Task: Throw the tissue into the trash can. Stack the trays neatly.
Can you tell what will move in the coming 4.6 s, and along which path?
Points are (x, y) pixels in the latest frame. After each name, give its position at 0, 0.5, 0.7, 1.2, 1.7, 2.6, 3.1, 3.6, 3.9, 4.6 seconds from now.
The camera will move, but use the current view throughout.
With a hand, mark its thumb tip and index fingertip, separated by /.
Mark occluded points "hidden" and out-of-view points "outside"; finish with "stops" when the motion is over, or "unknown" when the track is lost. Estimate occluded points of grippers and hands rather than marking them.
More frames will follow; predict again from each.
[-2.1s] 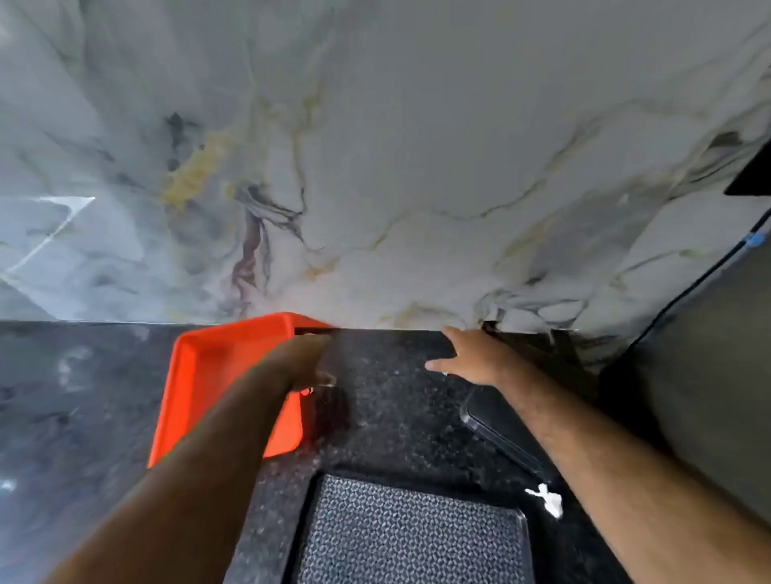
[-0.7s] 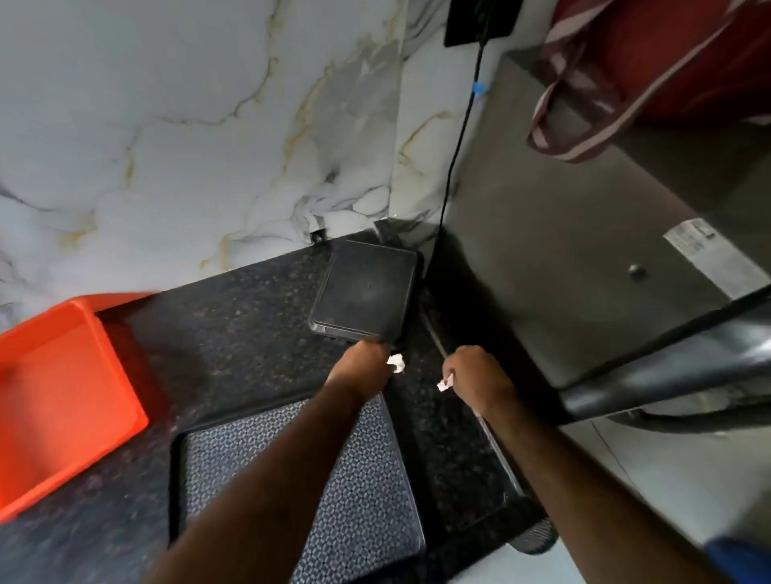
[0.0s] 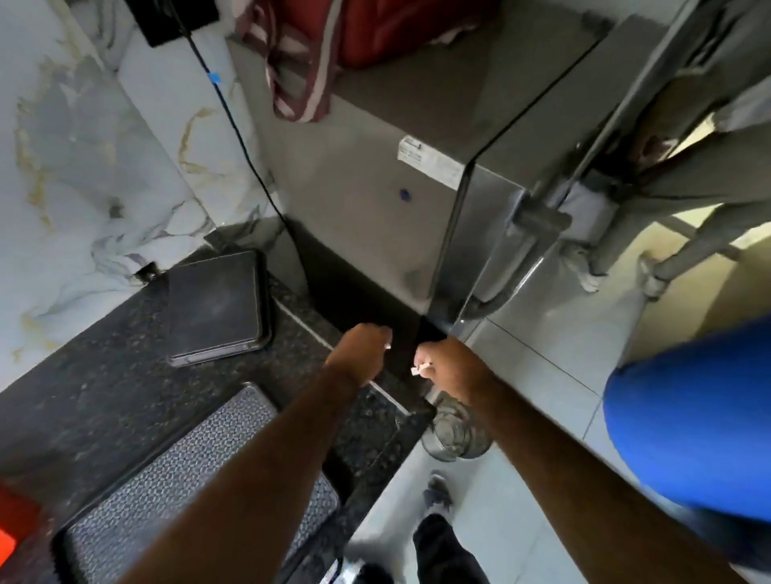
crumpled white tissue: (388, 346) (502, 397) (489, 411) (492, 414) hidden hidden hidden hidden hidden hidden
crumpled white tissue: (419, 368) (510, 414) (496, 427) (492, 419) hidden hidden hidden hidden hidden hidden
orange plastic tray: (14, 520) (14, 520) (14, 520) (14, 520) (14, 520) (14, 520) (14, 520) (14, 520) (14, 520) outside
large black patterned tray: (193, 506) (193, 506) (193, 506) (193, 506) (193, 506) (193, 506) (225, 515) (222, 535) stops
left hand: (380, 349)/(386, 349) (495, 400)/(491, 394) (481, 417)/(481, 417) (482, 423)/(472, 415) (504, 402)/(486, 368) (110, 527)/(50, 496) outside outside outside outside
right hand: (426, 371)/(422, 366) (510, 420)/(510, 416) (499, 432)/(500, 432) (492, 430)/(499, 414) (503, 412)/(523, 382) (220, 460)/(224, 390) (299, 424)/(299, 419) (150, 471)/(171, 444) outside outside

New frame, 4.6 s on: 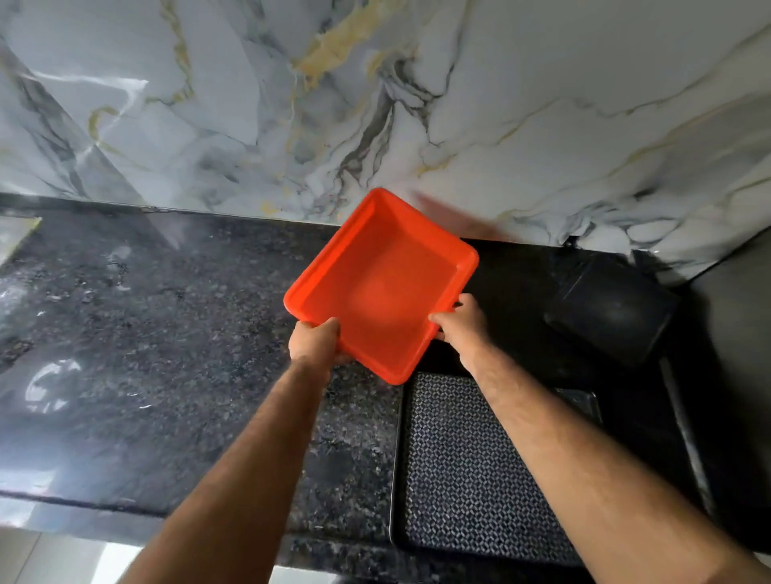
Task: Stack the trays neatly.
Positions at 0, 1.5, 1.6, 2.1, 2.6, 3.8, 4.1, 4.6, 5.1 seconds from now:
orange plastic tray: (382, 284) (513, 473) stops
small black tray: (612, 309) (612, 309) (612, 309) (599, 313) (620, 282) (511, 465) stops
left hand: (336, 328)/(335, 324) (564, 356)/(524, 356) (607, 350)/(577, 350) (599, 345)/(596, 355) (598, 332)/(587, 319) (459, 459)/(445, 457) (473, 475)/(439, 450) (515, 499)/(457, 457) outside/(400, 583)
right hand: (428, 319)/(440, 306) (662, 372)/(675, 378) (670, 339)/(682, 339) (650, 288)/(666, 292) (707, 297)/(694, 297) (557, 495)/(581, 465) (534, 512)/(567, 481) (539, 536)/(576, 496) outside

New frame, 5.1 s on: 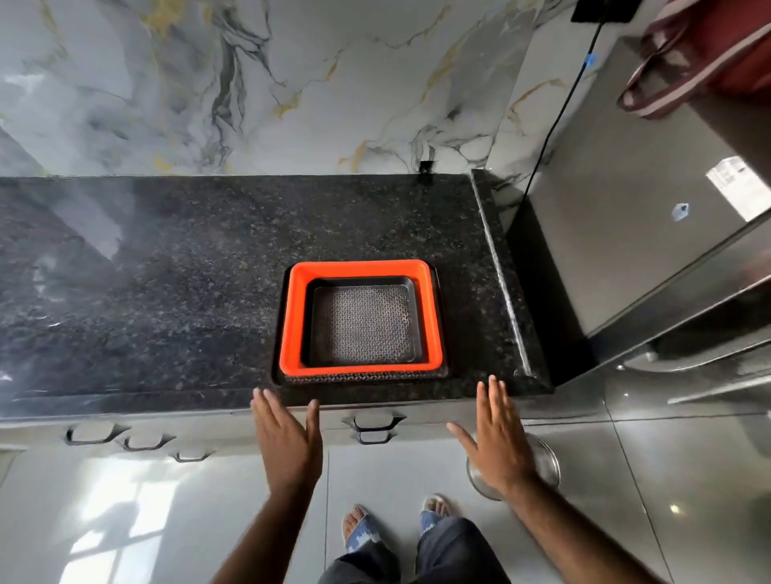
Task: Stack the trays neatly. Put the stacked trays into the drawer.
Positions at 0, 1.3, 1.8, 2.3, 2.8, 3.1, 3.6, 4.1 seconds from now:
orange plastic tray: (360, 318) (360, 318) (360, 318) (360, 318) (360, 318) (361, 317) (374, 348) (387, 519)
small black tray: (363, 321) (363, 321) (363, 321) (363, 321) (363, 321) (362, 321) (374, 351) (389, 521)
large black patterned tray: (359, 325) (359, 325) (359, 325) (359, 325) (359, 325) (360, 323) (375, 354) (389, 528)
wire basket drawer: (376, 415) (382, 434) (384, 502) stops
left hand: (314, 405)/(269, 395) (389, 508)/(382, 473) (315, 570)/(302, 502) outside/(304, 568) (266, 352)/(258, 354) (279, 337)/(277, 339) (277, 368)/(277, 357) (267, 547)/(270, 529)
right hand: (450, 423)/(484, 388) (451, 464)/(483, 403) (457, 551)/(487, 486) outside/(494, 547) (457, 342)/(470, 330) (440, 334)/(448, 322) (468, 362)/(475, 343) (498, 535)/(499, 513)

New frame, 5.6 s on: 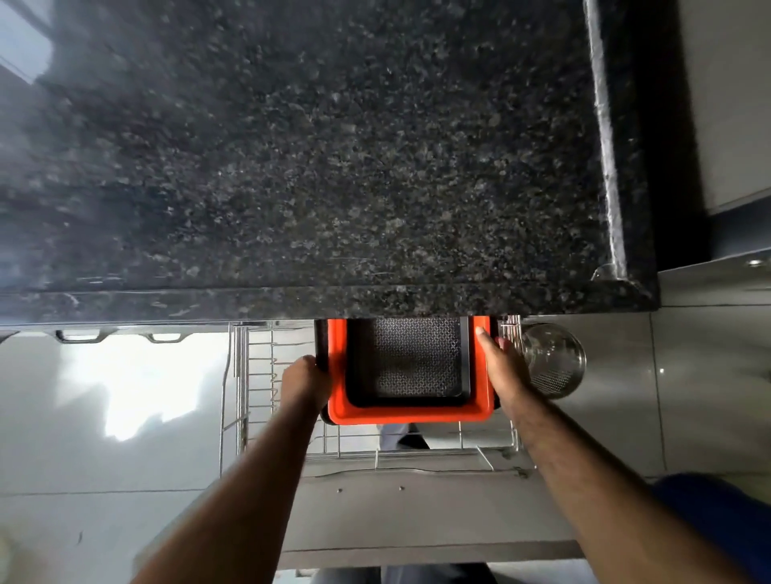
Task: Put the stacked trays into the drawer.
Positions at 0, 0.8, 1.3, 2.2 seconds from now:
orange plastic tray: (410, 360) (408, 399) (408, 399) hidden
small black tray: (408, 355) (407, 400) (407, 400) hidden
large black patterned tray: (407, 361) (408, 403) (408, 403) hidden
wire basket drawer: (376, 434) (376, 434) (368, 443) (365, 323)
left hand: (323, 372)/(322, 381) (201, 465)/(176, 461) (141, 529)/(176, 520) (143, 280)/(212, 280)
right hand: (479, 328)/(485, 344) (562, 476)/(596, 460) (595, 568)/(604, 539) (645, 273)/(576, 260)

